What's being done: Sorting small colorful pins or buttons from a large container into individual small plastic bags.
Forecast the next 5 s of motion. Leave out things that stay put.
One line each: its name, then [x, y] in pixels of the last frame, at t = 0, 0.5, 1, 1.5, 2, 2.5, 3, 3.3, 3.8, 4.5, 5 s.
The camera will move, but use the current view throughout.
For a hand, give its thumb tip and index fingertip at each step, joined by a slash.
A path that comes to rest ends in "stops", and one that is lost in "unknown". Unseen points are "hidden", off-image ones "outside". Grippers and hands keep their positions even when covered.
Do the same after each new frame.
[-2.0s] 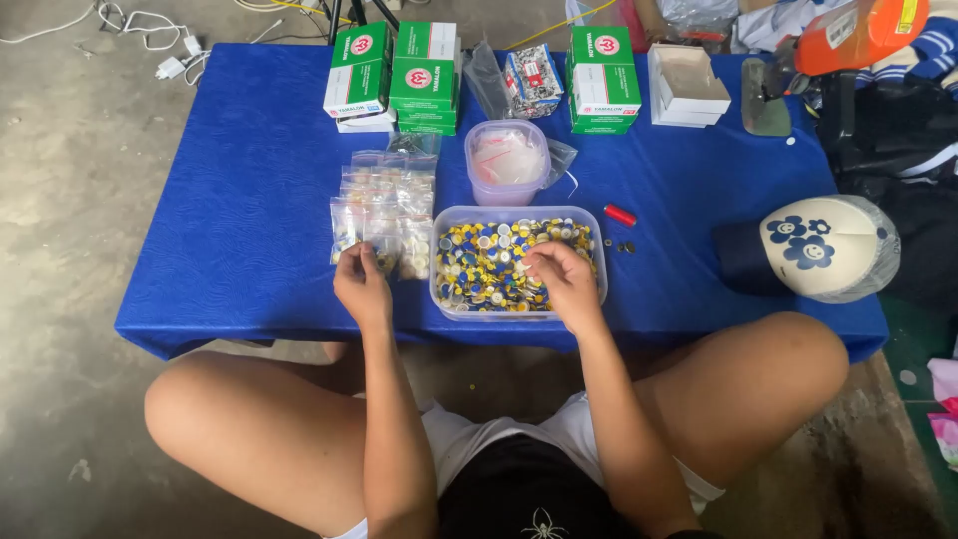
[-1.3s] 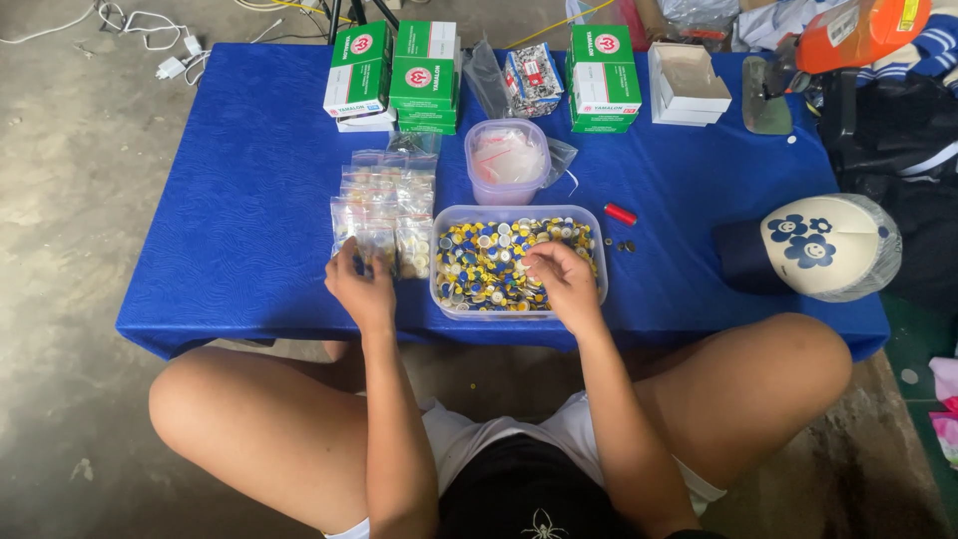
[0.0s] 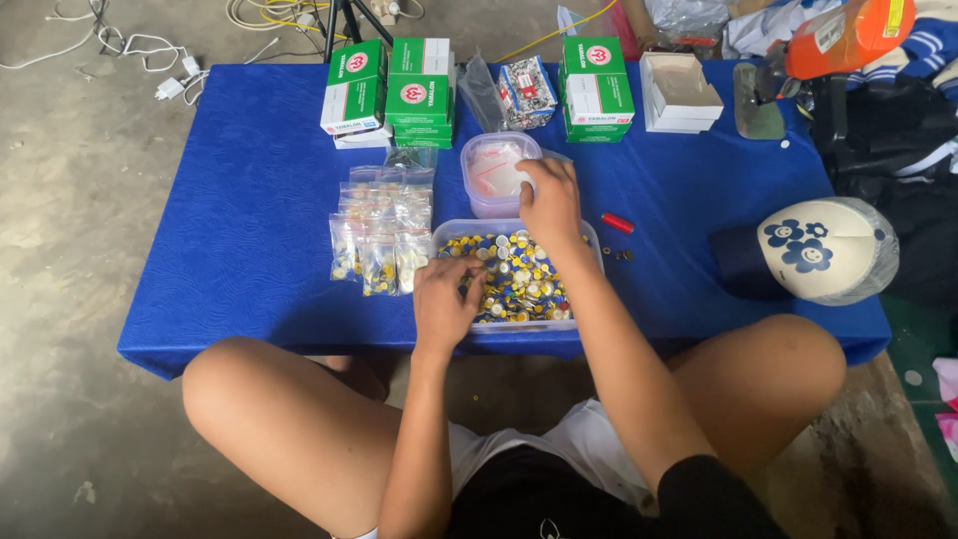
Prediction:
small clear zip bag: [504, 175] [516, 164] [533, 254] [516, 285] [522, 280] [528, 285] [514, 283] [515, 271] [507, 257] [517, 271] [517, 277]
left hand: [481, 279]/[482, 268] [500, 281]/[495, 261] [531, 285]/[526, 236] [510, 284]/[515, 268] [505, 276]/[512, 260] [508, 277]/[516, 267] [515, 275]/[507, 244] [510, 273]/[505, 242] [515, 270]/[498, 241] [526, 274]/[516, 258] [517, 289]/[511, 268]
right hand: [524, 183]/[519, 167] [542, 155]/[532, 153] [567, 242]/[557, 236] [541, 274]/[536, 270] [548, 272]/[547, 267] [550, 273]/[546, 265] [511, 299]/[514, 279] [514, 294]/[519, 270] [526, 270]/[533, 248] [520, 276]/[515, 280] [536, 278]/[539, 286]

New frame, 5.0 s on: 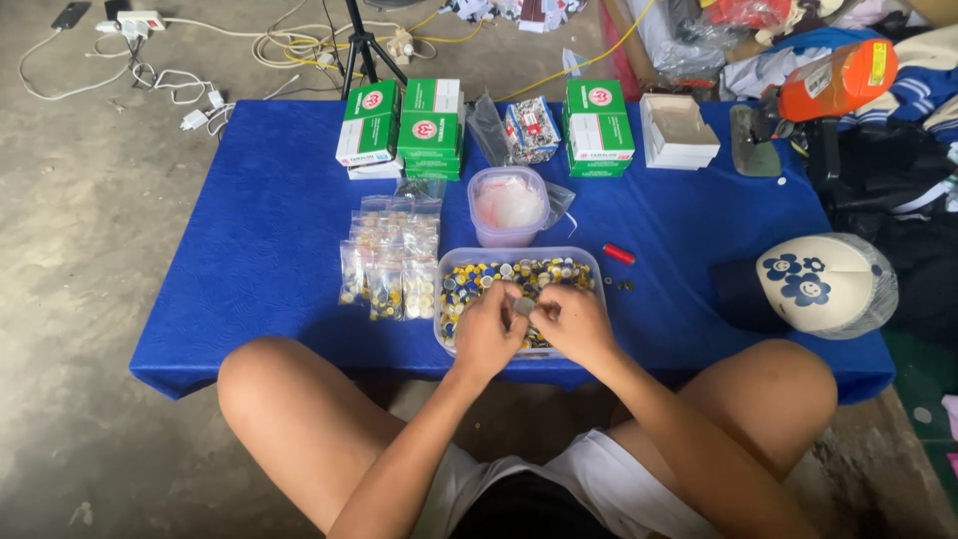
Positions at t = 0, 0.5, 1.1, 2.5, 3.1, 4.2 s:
left hand: [522, 318]/[516, 298] [527, 314]/[534, 292] [551, 325]/[540, 276] [538, 319]/[534, 282] [521, 296]/[529, 293] [539, 317]/[530, 269]
right hand: [541, 308]/[544, 316] [544, 307]/[539, 300] [544, 295]/[544, 284] [532, 304]/[529, 305] [546, 281]/[541, 286] [527, 298]/[527, 303]

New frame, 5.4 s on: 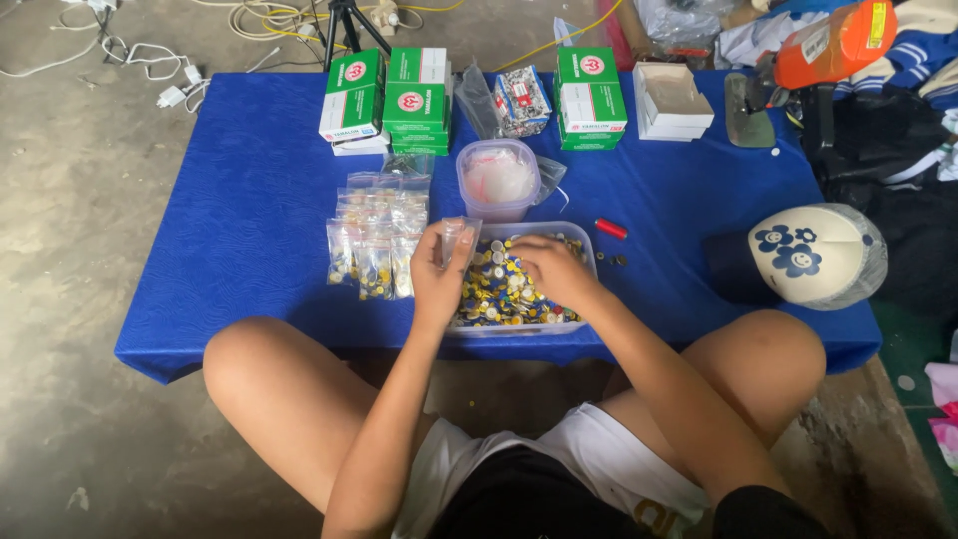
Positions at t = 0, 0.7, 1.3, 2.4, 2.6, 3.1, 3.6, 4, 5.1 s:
small clear zip bag: [458, 244] [466, 247] [497, 262] [517, 273] [518, 272] [489, 255] [523, 240] [530, 248] [509, 279]
single blue button: hidden [527, 255] [551, 243] [530, 258] [531, 258] hidden hidden hidden hidden
left hand: [467, 232]/[463, 225] [477, 237]/[468, 222] [514, 280]/[498, 245] [533, 289]/[516, 258] [534, 291]/[516, 263] [513, 263]/[481, 260] [518, 266]/[503, 251] [522, 269]/[516, 270] [496, 267]/[535, 251]
right hand: [525, 259]/[504, 253] [526, 261]/[519, 248] [548, 252]/[545, 237] [533, 254]/[523, 250] [533, 255]/[521, 250] [532, 271]/[524, 243] [519, 267]/[514, 264] [518, 273]/[515, 268] [513, 313]/[508, 314]

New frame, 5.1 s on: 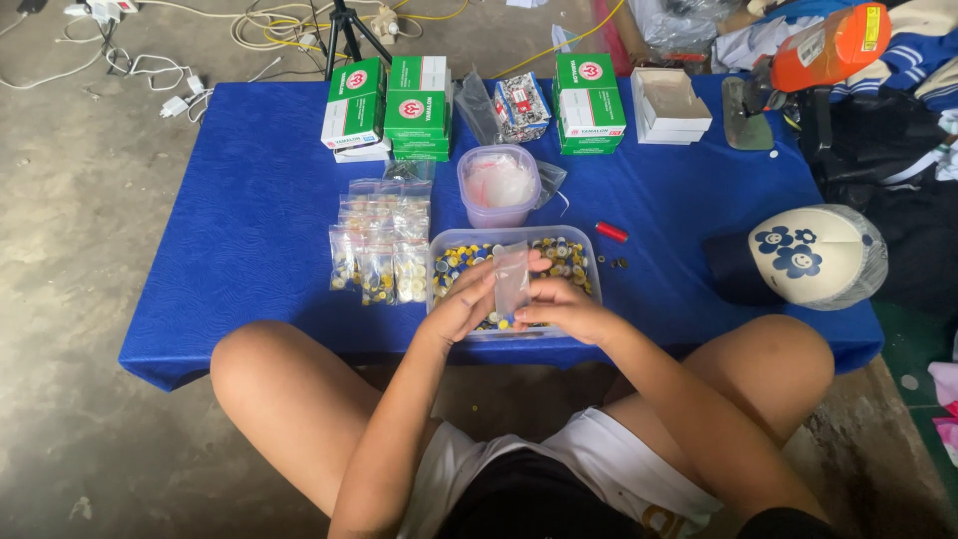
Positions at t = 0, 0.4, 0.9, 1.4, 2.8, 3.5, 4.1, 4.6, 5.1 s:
small clear zip bag: [510, 281] [469, 256] [502, 268] [422, 236] [493, 259] [522, 281] stops
left hand: [497, 269]/[535, 253] [457, 236]/[495, 230] [508, 256]/[527, 264] [410, 218]/[431, 218] [517, 265]/[495, 245] [541, 295]/[528, 262] [544, 297]/[530, 265] [542, 294]/[528, 260] [539, 291]/[524, 259]
right hand: [515, 315]/[510, 316] [525, 285]/[520, 266] [528, 278]/[526, 247] [479, 257]/[463, 257] [530, 257]/[526, 242] [561, 226]/[545, 227] stops

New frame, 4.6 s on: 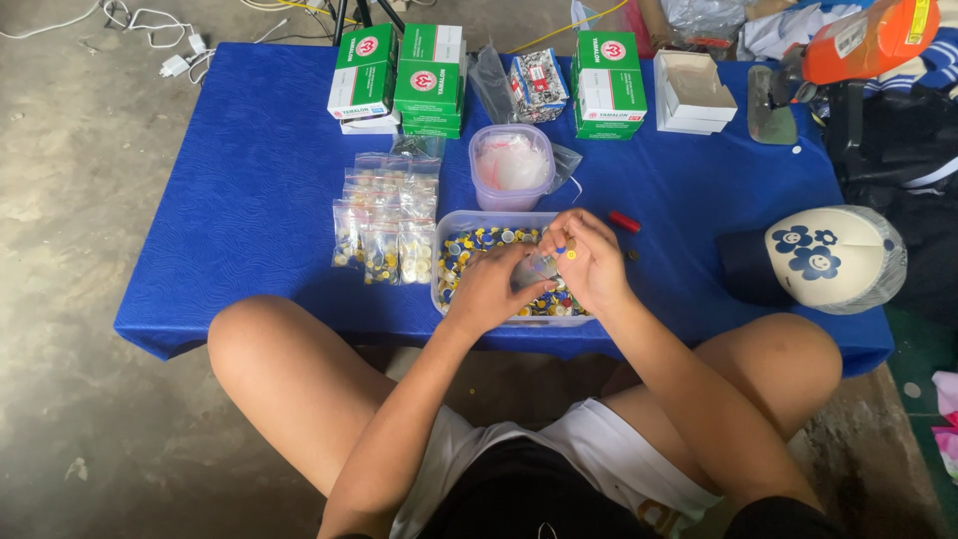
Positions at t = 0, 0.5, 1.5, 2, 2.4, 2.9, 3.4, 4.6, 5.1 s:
small clear zip bag: [533, 269] [532, 267] [530, 223] [497, 220] [432, 189] [439, 189] [442, 191] [468, 220] [471, 227]
handful of yellow and blue buttons: [567, 252] [572, 252] [525, 250] hidden hidden hidden hidden hidden hidden
left hand: [554, 284]/[540, 249] [550, 281]/[537, 247] [518, 252]/[515, 241] [507, 234]/[497, 238] [447, 206]/[440, 223] [453, 204]/[447, 227] [455, 206]/[450, 226] [478, 239]/[475, 223] [486, 216]/[485, 206]
right hand: [574, 219]/[555, 225] [578, 216]/[558, 222] [525, 262]/[525, 242] [523, 262]/[519, 243] [469, 247]/[461, 241] [493, 285]/[476, 271] [486, 258]/[479, 251] [552, 233]/[534, 228] [531, 254]/[526, 236]

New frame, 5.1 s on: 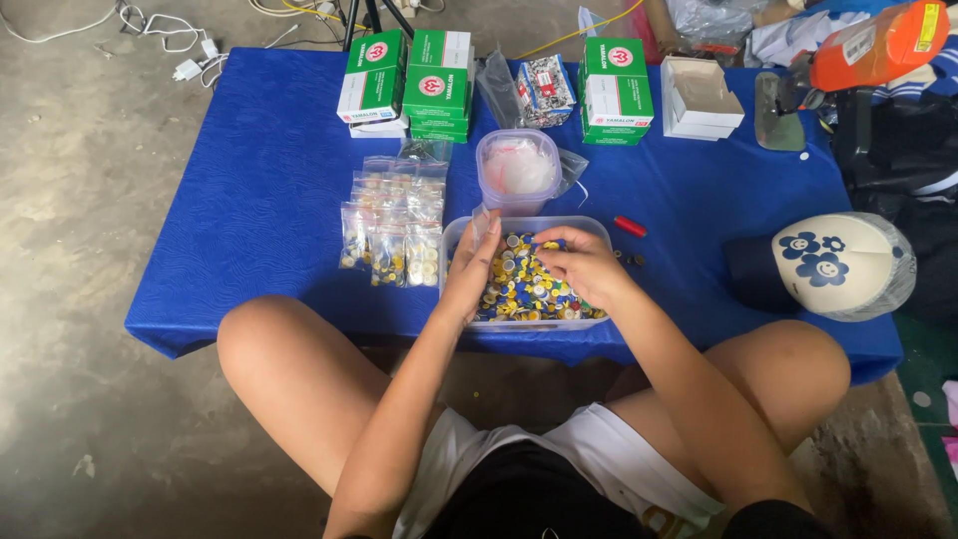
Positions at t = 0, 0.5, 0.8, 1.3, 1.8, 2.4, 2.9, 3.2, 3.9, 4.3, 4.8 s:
small clear zip bag: [481, 231] [486, 237] [488, 234] [515, 251] [514, 247] [516, 252] [531, 269] [532, 269] [531, 268] [527, 262] [500, 255]
handful of yellow and blue buttons: [554, 255] [550, 267] [557, 259] [561, 244] [570, 257] [567, 270] [571, 251] [560, 241] [566, 234] hidden hidden
left hand: [496, 219]/[495, 210] [503, 220]/[494, 221] [507, 231]/[497, 230] [536, 258]/[521, 243] [540, 257]/[521, 239] [541, 262]/[521, 242] [555, 288]/[540, 249] [554, 289]/[538, 251] [555, 288]/[535, 260] [552, 280]/[532, 250] [522, 249]/[494, 258]
right hand: [539, 258]/[535, 240] [538, 238]/[531, 251] [547, 230]/[539, 242] [550, 246]/[537, 233] [557, 231]/[552, 229] [554, 229]/[548, 241] [574, 189]/[558, 211] [564, 205]/[538, 220] [564, 209]/[551, 244] [569, 206]/[555, 240] [509, 291]/[505, 272]

